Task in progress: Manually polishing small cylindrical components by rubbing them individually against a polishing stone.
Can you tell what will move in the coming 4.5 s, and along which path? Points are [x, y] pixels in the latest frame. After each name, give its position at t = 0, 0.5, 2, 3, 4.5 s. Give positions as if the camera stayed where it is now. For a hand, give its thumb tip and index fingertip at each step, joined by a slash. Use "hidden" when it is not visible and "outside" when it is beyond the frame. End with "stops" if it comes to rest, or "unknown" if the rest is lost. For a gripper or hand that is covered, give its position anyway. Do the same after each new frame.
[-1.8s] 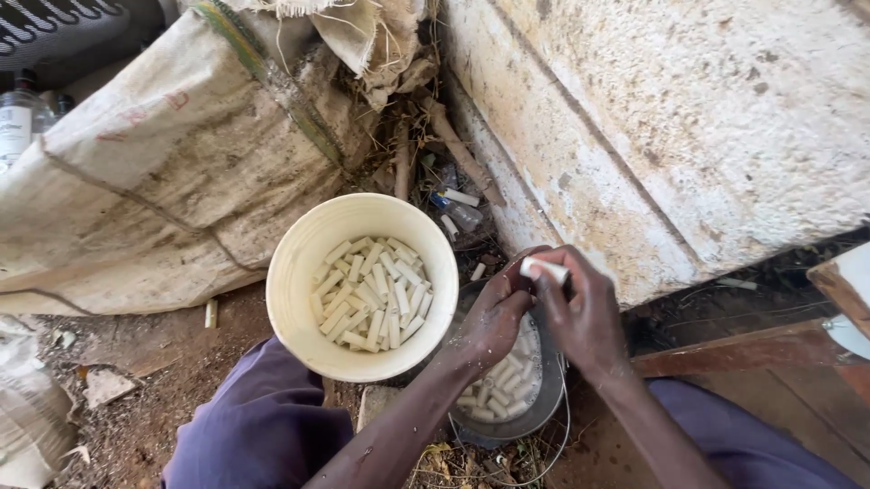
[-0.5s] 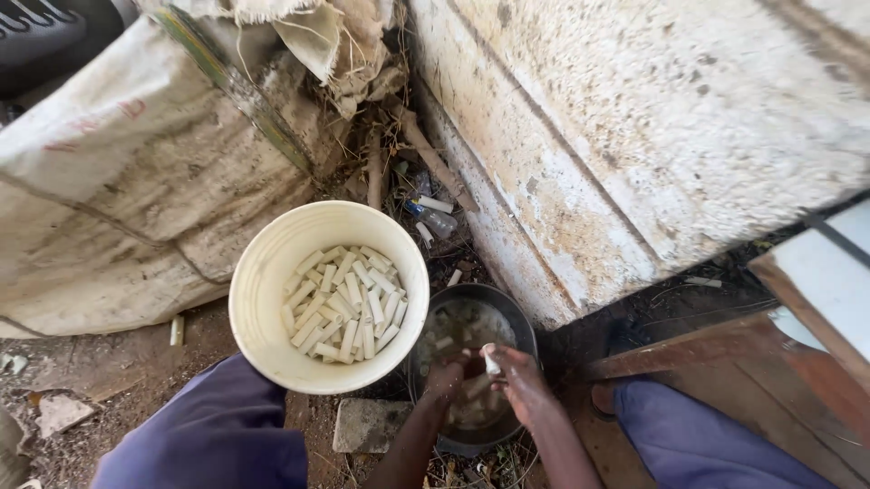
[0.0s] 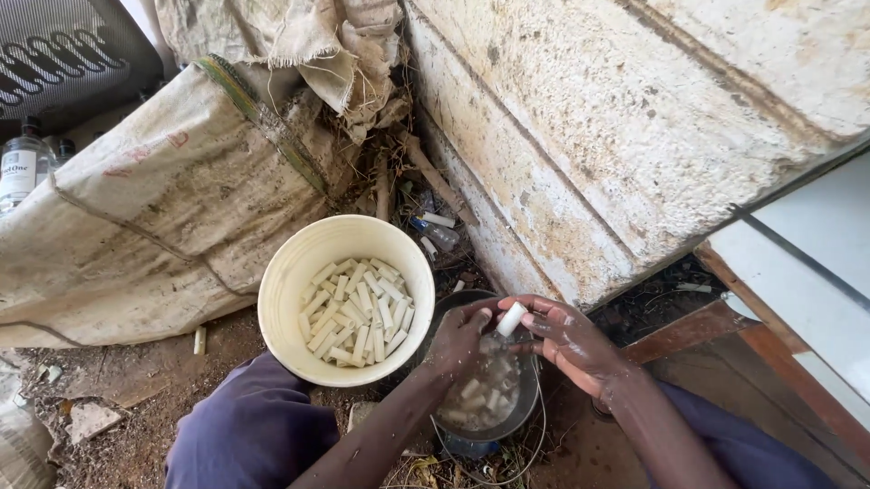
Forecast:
small white cylinder: [511, 319] [508, 281] [535, 261] [511, 278] [501, 249]
dark red polishing stone: [487, 312] [488, 271] [500, 272] [484, 283] [480, 272]
left hand: [491, 311]/[504, 302] [492, 267]/[507, 257] [491, 260]/[497, 256] [491, 274]/[496, 274] [487, 262]/[505, 254]
right hand: [518, 315]/[500, 303] [503, 282]/[512, 268] [524, 261]/[530, 251] [506, 281]/[504, 277] [502, 274]/[503, 255]

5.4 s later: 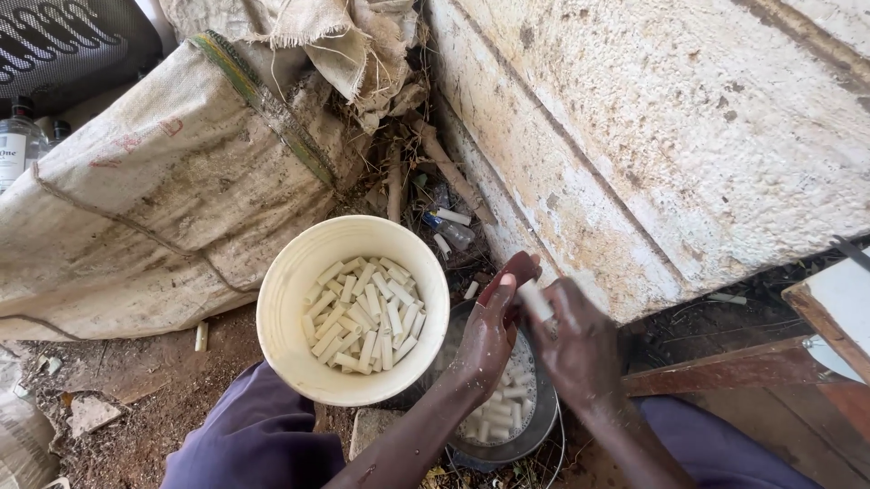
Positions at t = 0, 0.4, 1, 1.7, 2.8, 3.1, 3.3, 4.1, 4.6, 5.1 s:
small white cylinder: [536, 302] [526, 311] [536, 288] [565, 284] [515, 331] [518, 333] [521, 335] [538, 347] [538, 303] [548, 300]
dark red polishing stone: [511, 277] [514, 277] [521, 278] [510, 281] hidden hidden hidden [510, 355] [520, 307] [527, 308]
left hand: [507, 276]/[529, 272] [498, 270]/[505, 268] [498, 265]/[509, 269] [495, 263]/[505, 269] [498, 355]/[494, 339] [476, 389]/[466, 384] [483, 387]/[475, 390] [500, 343]/[518, 358] [519, 302]/[531, 287] [516, 313]/[528, 293]
right hand: [536, 311]/[546, 291] [531, 314]/[530, 308] [546, 295]/[536, 316] [576, 270]/[559, 301] [512, 339]/[514, 339] [499, 394]/[503, 388] [486, 395]/[502, 374] [545, 351]/[529, 326] [539, 300]/[545, 291] [550, 289]/[553, 289]

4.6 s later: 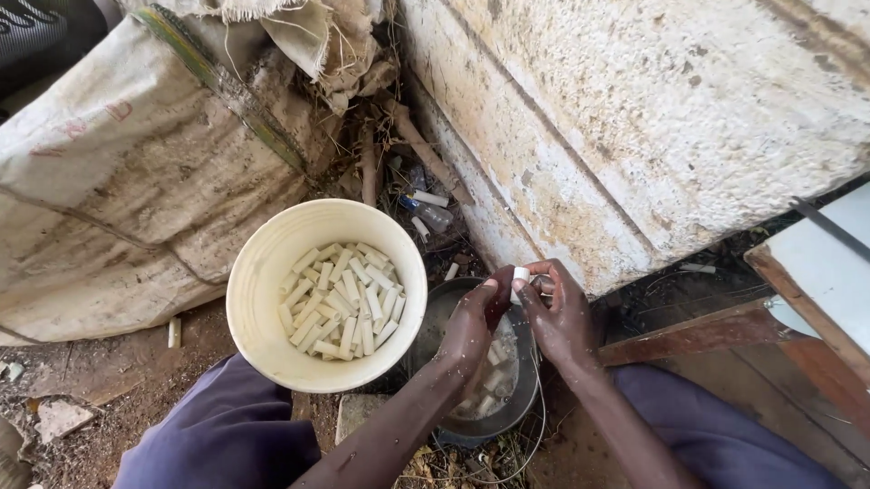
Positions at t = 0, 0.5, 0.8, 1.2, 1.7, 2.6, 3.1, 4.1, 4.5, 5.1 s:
small white cylinder: [519, 283] [528, 279] [535, 271] [544, 260] [539, 268] [524, 289] [556, 263] [545, 254] [516, 271] [548, 269]
dark red polishing stone: [500, 288] [508, 288] [494, 277] [500, 286] [513, 280] [504, 300] [515, 283] [497, 268] [492, 262] [488, 265]
left hand: [499, 283]/[511, 267] [497, 294]/[509, 273] [485, 297]/[498, 284] [488, 288]/[487, 293] [511, 307]/[516, 275] [513, 308]/[535, 288] [504, 294]/[508, 287] [495, 279]/[493, 271] [495, 276]/[490, 279] [483, 254]/[482, 261]
right hand: [520, 280]/[526, 271] [531, 268]/[534, 268] [505, 282]/[498, 283] [553, 247]/[544, 246] [551, 254]/[549, 257] [535, 266]/[529, 272] [570, 249]/[565, 250] [545, 265]/[548, 245] [522, 281]/[520, 274] [560, 253]/[532, 281]

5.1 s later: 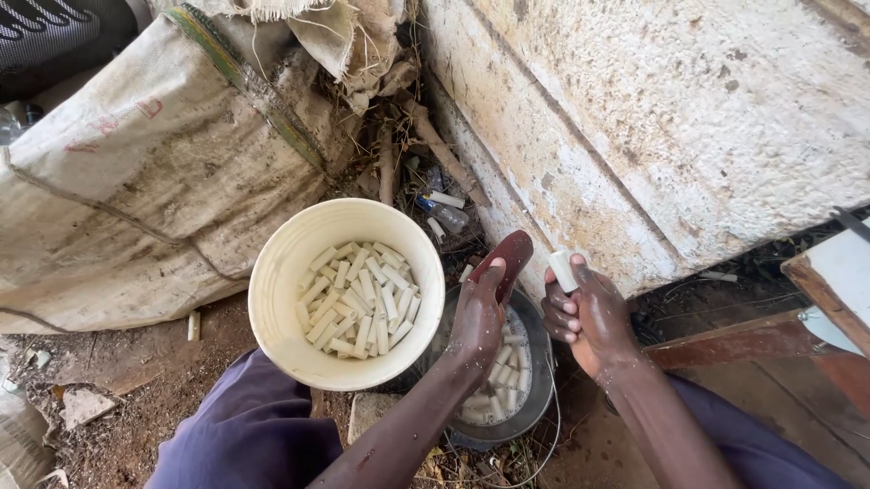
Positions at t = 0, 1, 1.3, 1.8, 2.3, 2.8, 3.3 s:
small white cylinder: [563, 270] [567, 260] [553, 263] [533, 307] [510, 336] [492, 360] [365, 294]
dark red polishing stone: [503, 265] [513, 261] [510, 256] [499, 300] hidden hidden hidden
left hand: [499, 254]/[497, 261] [508, 259]/[506, 263] [510, 261]/[503, 254] [510, 290]/[515, 286] [477, 408]/[471, 400] [471, 379]/[469, 380] [466, 374]/[476, 394]
right hand: [576, 254]/[547, 282] [556, 266]/[554, 258] [549, 271]/[548, 254] [523, 315]/[528, 304] [474, 419]/[480, 425] [483, 362]/[488, 359] [451, 269]/[451, 263]

